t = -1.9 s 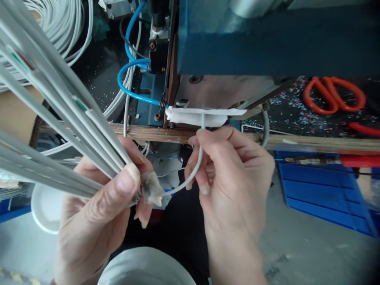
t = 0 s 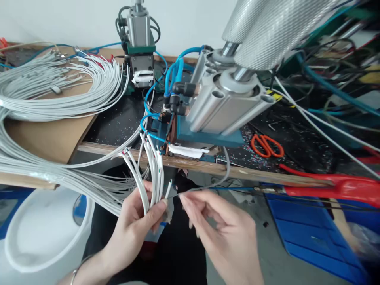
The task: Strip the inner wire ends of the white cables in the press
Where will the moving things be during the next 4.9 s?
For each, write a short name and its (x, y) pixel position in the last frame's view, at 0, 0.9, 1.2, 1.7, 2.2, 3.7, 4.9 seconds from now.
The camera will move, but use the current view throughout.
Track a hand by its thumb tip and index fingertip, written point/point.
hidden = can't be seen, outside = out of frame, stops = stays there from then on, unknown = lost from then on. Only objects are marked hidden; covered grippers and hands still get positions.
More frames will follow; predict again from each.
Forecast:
bundle of white cables: (148, 186) (155, 190) (156, 195) (153, 190) (155, 191) (142, 203) (141, 205)
single white cable: (168, 192) (172, 187) (175, 191) (173, 201) (176, 205) (176, 206) (173, 209)
left hand: (167, 195)/(161, 203) (173, 206)/(166, 212) (170, 211)/(169, 217) (168, 203)/(171, 209) (168, 205)/(167, 217) (172, 211)/(165, 224) (169, 207)/(174, 206)
right hand: (179, 199)/(181, 209) (201, 189)/(201, 188) (174, 185)/(175, 188) (174, 194)/(178, 207) (177, 196)/(184, 214) (206, 190)/(196, 202) unknown

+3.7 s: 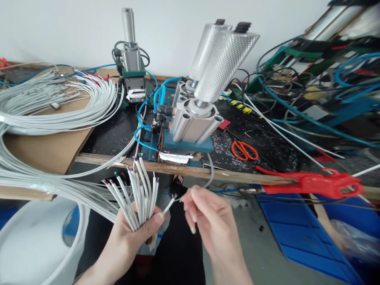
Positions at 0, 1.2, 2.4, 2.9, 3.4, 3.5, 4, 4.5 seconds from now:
bundle of white cables: (138, 206) (136, 208) (138, 213) (132, 200) (138, 207) (138, 207) (142, 208) (141, 210)
single white cable: (168, 207) (165, 210) (166, 215) (162, 196) (166, 208) (166, 208) (166, 205) (169, 209)
orange-handled scissors: (242, 150) hidden (220, 241) (264, 147) stops
left hand: (164, 210)/(159, 225) (162, 208)/(166, 208) (164, 213)/(170, 213) (158, 201)/(156, 212) (165, 208)/(160, 227) (165, 209)/(161, 227) (166, 207)/(157, 227) (167, 212)/(162, 230)

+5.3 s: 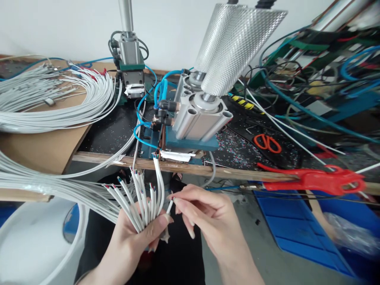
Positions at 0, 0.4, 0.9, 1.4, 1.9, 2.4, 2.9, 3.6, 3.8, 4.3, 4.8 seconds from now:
bundle of white cables: (142, 209) (144, 210) (146, 215) (135, 194) (115, 174) (127, 169) (129, 170) (131, 170) (131, 170) (131, 171) (127, 174)
single white cable: (170, 207) (170, 205) (172, 215) (160, 195) (179, 191) (181, 180) (178, 179) (177, 179) (177, 178) (178, 180) (178, 188)
left hand: (167, 210)/(166, 226) (167, 210)/(165, 222) (169, 217)/(164, 235) (161, 195)/(159, 185) (142, 177)/(147, 185) (144, 174)/(143, 185) unknown
right hand: (175, 201)/(170, 201) (174, 194)/(171, 201) (164, 202)/(180, 217) (160, 209)/(154, 204) (178, 173)/(177, 186) (182, 161)/(182, 173) (180, 158)/(179, 171) (179, 160)/(179, 171) (177, 159)/(178, 170) (179, 159)/(180, 173) (176, 181)/(176, 191)

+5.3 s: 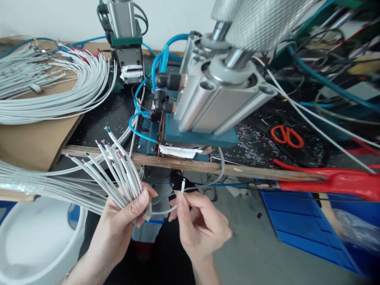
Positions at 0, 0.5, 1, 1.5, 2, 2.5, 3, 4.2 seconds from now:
bundle of white cables: (119, 182) (121, 187) (122, 189) (127, 186) (131, 188) (138, 221) (143, 214) (124, 222)
single white cable: (178, 202) (176, 207) (188, 212) (190, 217) (188, 220) (173, 220) (178, 217) (159, 219)
left hand: (149, 191)/(151, 194) (149, 198)/(149, 196) (150, 204)/(149, 200) (147, 205)/(149, 198) (149, 203)/(152, 201) (174, 239)/(174, 228) (169, 239)/(169, 227) (156, 230)/(159, 236)
right hand: (177, 197)/(175, 203) (181, 203)/(178, 202) (193, 209)/(180, 212) (195, 215)/(177, 216) (192, 216)/(180, 219) (175, 223)/(165, 230) (177, 211)/(180, 230) (158, 219)/(165, 233)

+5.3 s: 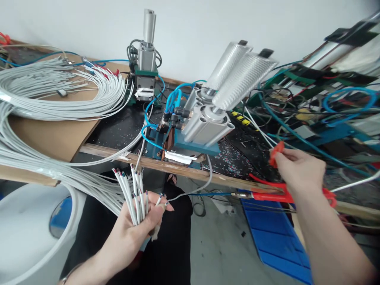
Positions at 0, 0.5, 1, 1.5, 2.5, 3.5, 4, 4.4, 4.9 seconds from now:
bundle of white cables: (134, 203) (141, 206) (140, 207) (136, 206) (133, 202) (139, 201) (145, 204) (146, 201) (135, 176)
single white cable: (166, 204) (170, 209) (170, 210) (167, 208) (165, 203) (171, 200) (175, 201) (175, 189) (183, 186)
orange-handled scissors: (277, 152) (193, 234) (192, 237) (198, 234) (252, 158) stops
left hand: (166, 201)/(169, 211) (170, 204)/(168, 213) (170, 207)/(168, 215) (167, 204)/(168, 214) (165, 199)/(159, 216) (169, 198)/(171, 208) (174, 204)/(172, 216) (172, 201)/(175, 215) (154, 176)/(167, 188)
right hand: (266, 143)/(267, 153) (178, 224)/(196, 238) (185, 228)/(205, 243) (185, 216)/(210, 237) (211, 184)/(204, 188) (183, 189)/(178, 197) (179, 193)/(180, 197) (173, 197)/(168, 201) (182, 167)/(184, 179)

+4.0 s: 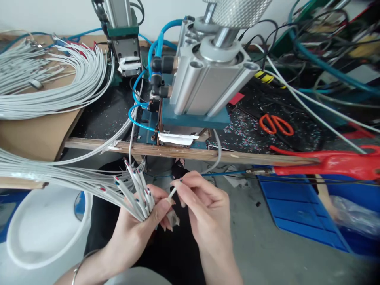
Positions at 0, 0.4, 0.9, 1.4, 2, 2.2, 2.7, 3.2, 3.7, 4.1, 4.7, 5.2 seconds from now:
bundle of white cables: (137, 199) (137, 196) (111, 173) (114, 169) (112, 169) (111, 171) (112, 174) (117, 180) (117, 184) (124, 191) (141, 203) (141, 205)
single white cable: (172, 192) (172, 178) (181, 174) (182, 171) (182, 171) (182, 172) (178, 179) (177, 188) (179, 190) (159, 184) (167, 203) (167, 199)
left hand: (170, 197)/(171, 209) (168, 193)/(173, 209) (139, 169)/(158, 180) (146, 169)/(162, 181) (146, 172)/(162, 183) (146, 172)/(162, 184) (151, 176)/(158, 188) (149, 178)/(161, 186) (148, 181)/(151, 180) (155, 189)/(157, 195) (167, 202)/(161, 215) (165, 202)/(163, 212)
right hand: (176, 184)/(177, 188) (170, 188)/(164, 194) (179, 151)/(182, 165) (181, 148)/(181, 160) (180, 148)/(180, 158) (180, 147)/(180, 159) (177, 164)/(179, 176) (174, 183)/(176, 190) (176, 190)/(178, 200) (173, 194)/(179, 213) (170, 192)/(173, 201) (173, 186)/(186, 215)

